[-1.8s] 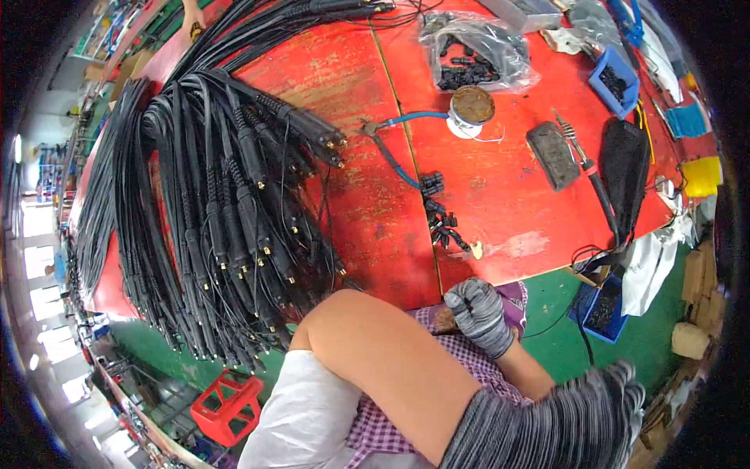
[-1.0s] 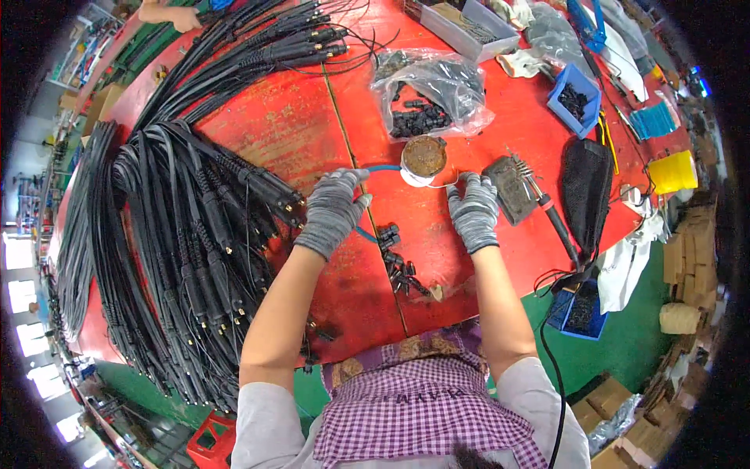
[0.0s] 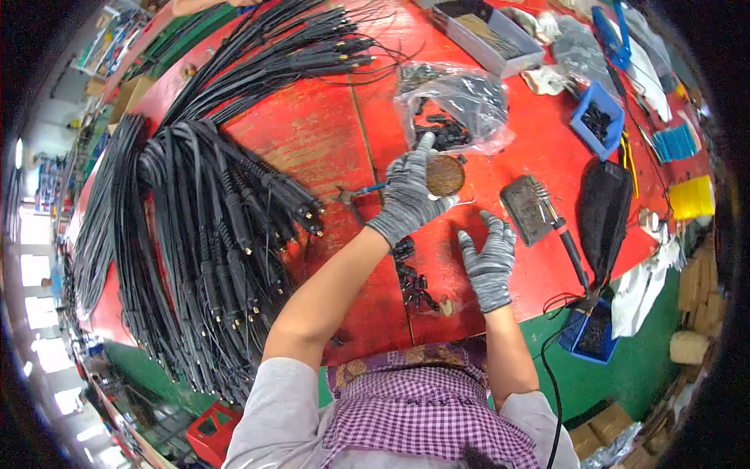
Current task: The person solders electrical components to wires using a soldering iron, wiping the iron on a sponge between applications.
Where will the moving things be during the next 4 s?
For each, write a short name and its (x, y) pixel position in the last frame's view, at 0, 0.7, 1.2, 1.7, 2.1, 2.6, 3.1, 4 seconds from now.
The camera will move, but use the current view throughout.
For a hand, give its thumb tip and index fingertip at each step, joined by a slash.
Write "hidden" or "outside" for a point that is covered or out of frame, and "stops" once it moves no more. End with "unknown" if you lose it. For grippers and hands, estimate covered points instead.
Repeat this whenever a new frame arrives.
round tin of brown flux: (443, 176) (328, 150) stops
white spool of solder wire: (438, 195) (438, 195) (436, 185) (423, 223) (425, 214) (440, 224) (441, 215) (438, 213)
left hand: (451, 201)/(425, 139) (339, 169)/(312, 123) (426, 189)/(450, 159) (415, 234)/(426, 192) (439, 209)/(403, 183) (417, 238)/(455, 212) (453, 213)/(411, 194) (428, 217)/(454, 194)
right hand: (464, 236)/(486, 215) (443, 274)/(457, 252) (439, 284)/(450, 265) (459, 218)/(448, 218) (469, 217)/(460, 219) (474, 214)/(463, 218) (495, 230)/(484, 229) (512, 228)/(500, 224)

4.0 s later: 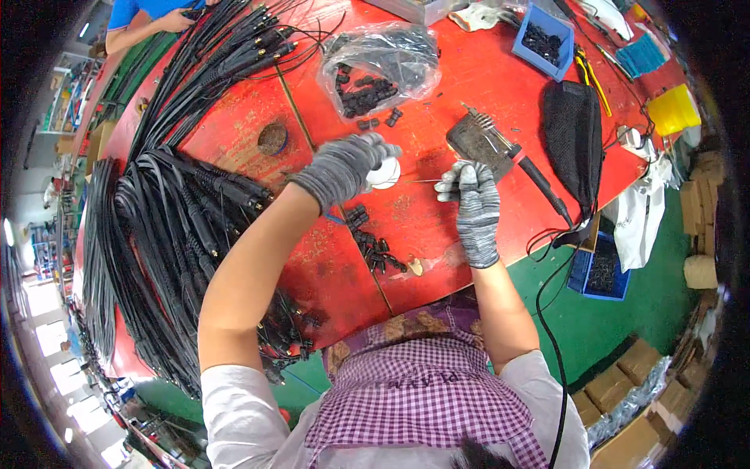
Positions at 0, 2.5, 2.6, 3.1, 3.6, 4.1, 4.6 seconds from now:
left hand: (377, 177)/(398, 148) (452, 157)/(451, 154) (457, 162)/(453, 159) (368, 197)/(384, 145) (374, 187)/(401, 156) (378, 163)/(353, 149) (394, 165)/(367, 163)
right hand: (466, 168)/(454, 167) (456, 135)/(457, 139) (456, 135)/(458, 138) (458, 186)/(462, 169) (418, 178)/(413, 171) (415, 161)/(411, 165) (421, 157)/(419, 159)

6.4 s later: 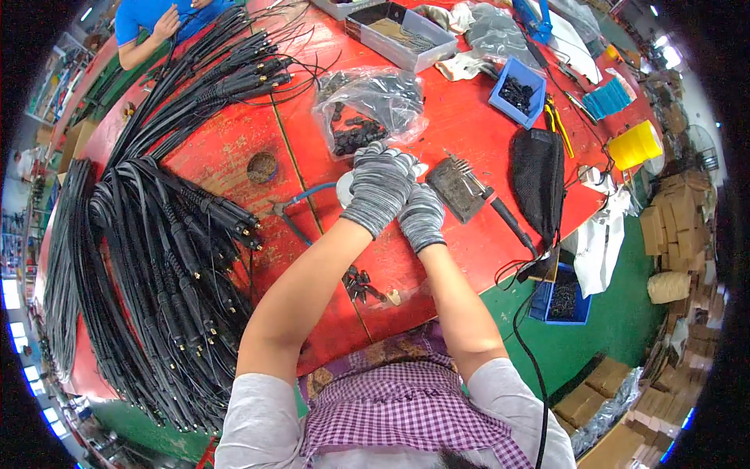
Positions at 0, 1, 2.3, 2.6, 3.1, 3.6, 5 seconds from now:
round tin of brown flux: (262, 168) (262, 168) (262, 168) (262, 168) (262, 168) (262, 168) (291, 159)
left hand: (413, 176)/(413, 166) (424, 168)/(426, 156) (363, 206)/(354, 165) (367, 197)/(361, 161) (355, 217)/(347, 162) (257, 228)/(229, 183) (308, 171)/(269, 138)
right hand: (402, 198)/(407, 197) (401, 194)/(406, 194) (401, 195)/(407, 193) (402, 189)/(408, 189) (397, 197)/(409, 185) (404, 239)/(412, 232) (382, 305)/(385, 298)

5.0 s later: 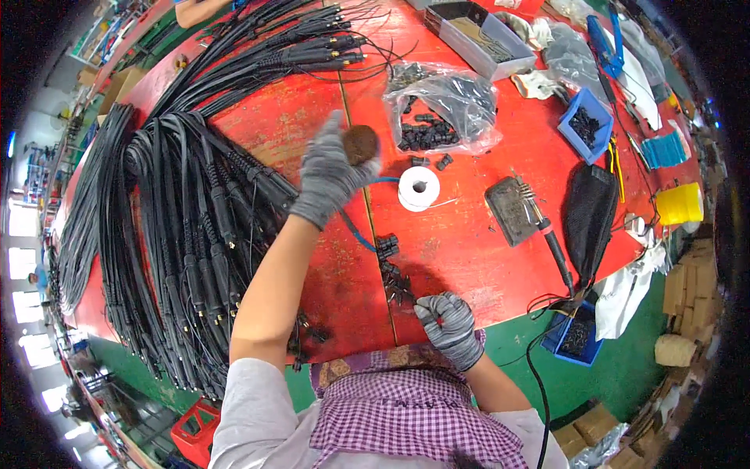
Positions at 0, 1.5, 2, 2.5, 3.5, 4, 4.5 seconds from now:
round tin of brown flux: (359, 144) (424, 185) stops
black cable with brass-tipped plug and thin lead: hidden (311, 61) (310, 61) (256, 108) (198, 233) (233, 210) (235, 206)
left hand: (375, 161)/(339, 117) (306, 149)/(304, 138) (285, 65)/(291, 51) (253, 114)/(249, 100) (209, 212)/(211, 205) (306, 245)/(313, 221) (333, 265)/(339, 242)
right hand: (419, 312)/(423, 306) (413, 309)/(418, 305) (431, 311)/(436, 308) (430, 309)/(434, 307) (280, 204)/(275, 204) (303, 256)/(300, 249) (317, 255)/(323, 245)

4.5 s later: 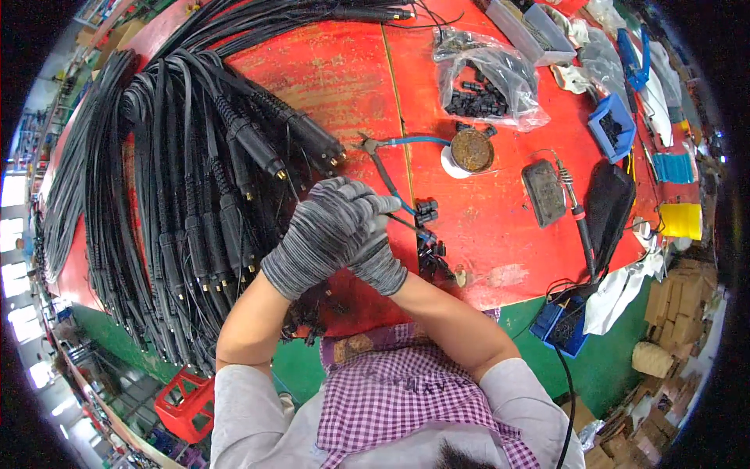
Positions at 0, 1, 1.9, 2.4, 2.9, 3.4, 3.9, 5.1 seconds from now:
small black connector housing: (427, 208) (439, 219) (442, 204) (438, 204) (419, 206) (400, 204) (367, 197) hidden
left hand: (376, 224)/(386, 198) (370, 208)/(377, 198) (372, 216)/(375, 202) (370, 216)/(376, 203) (375, 225)/(382, 203) (373, 224)/(382, 193) (367, 216)/(370, 184) (370, 215)/(373, 203)
right hand: (341, 214)/(349, 203) (442, 228)/(445, 209) (442, 220)/(451, 202) (439, 221)/(446, 201) (413, 223)/(439, 173) (390, 220)/(420, 169) (408, 205)/(410, 196) (386, 205)/(384, 195)

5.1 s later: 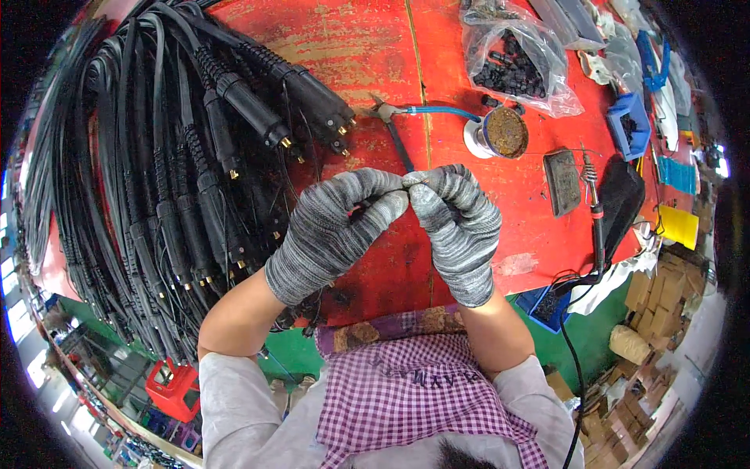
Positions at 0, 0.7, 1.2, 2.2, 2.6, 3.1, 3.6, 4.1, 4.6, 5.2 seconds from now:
left hand: (393, 206)/(397, 191) (390, 200)/(394, 178) (390, 205)/(390, 194) (394, 210)/(396, 195) (398, 214)/(402, 199) (398, 221)/(408, 202) (398, 223)/(407, 205) (395, 220)/(399, 210) (396, 221)/(397, 211) (401, 229)/(398, 215)
right hand: (415, 194)/(413, 182) (412, 183)/(391, 178) (417, 193)/(417, 181) (420, 194)/(413, 185) (428, 201)/(410, 185) (417, 235)/(439, 187) (430, 220)/(436, 202) (479, 190)/(479, 172) (424, 224)/(431, 210) (428, 217)/(439, 208)

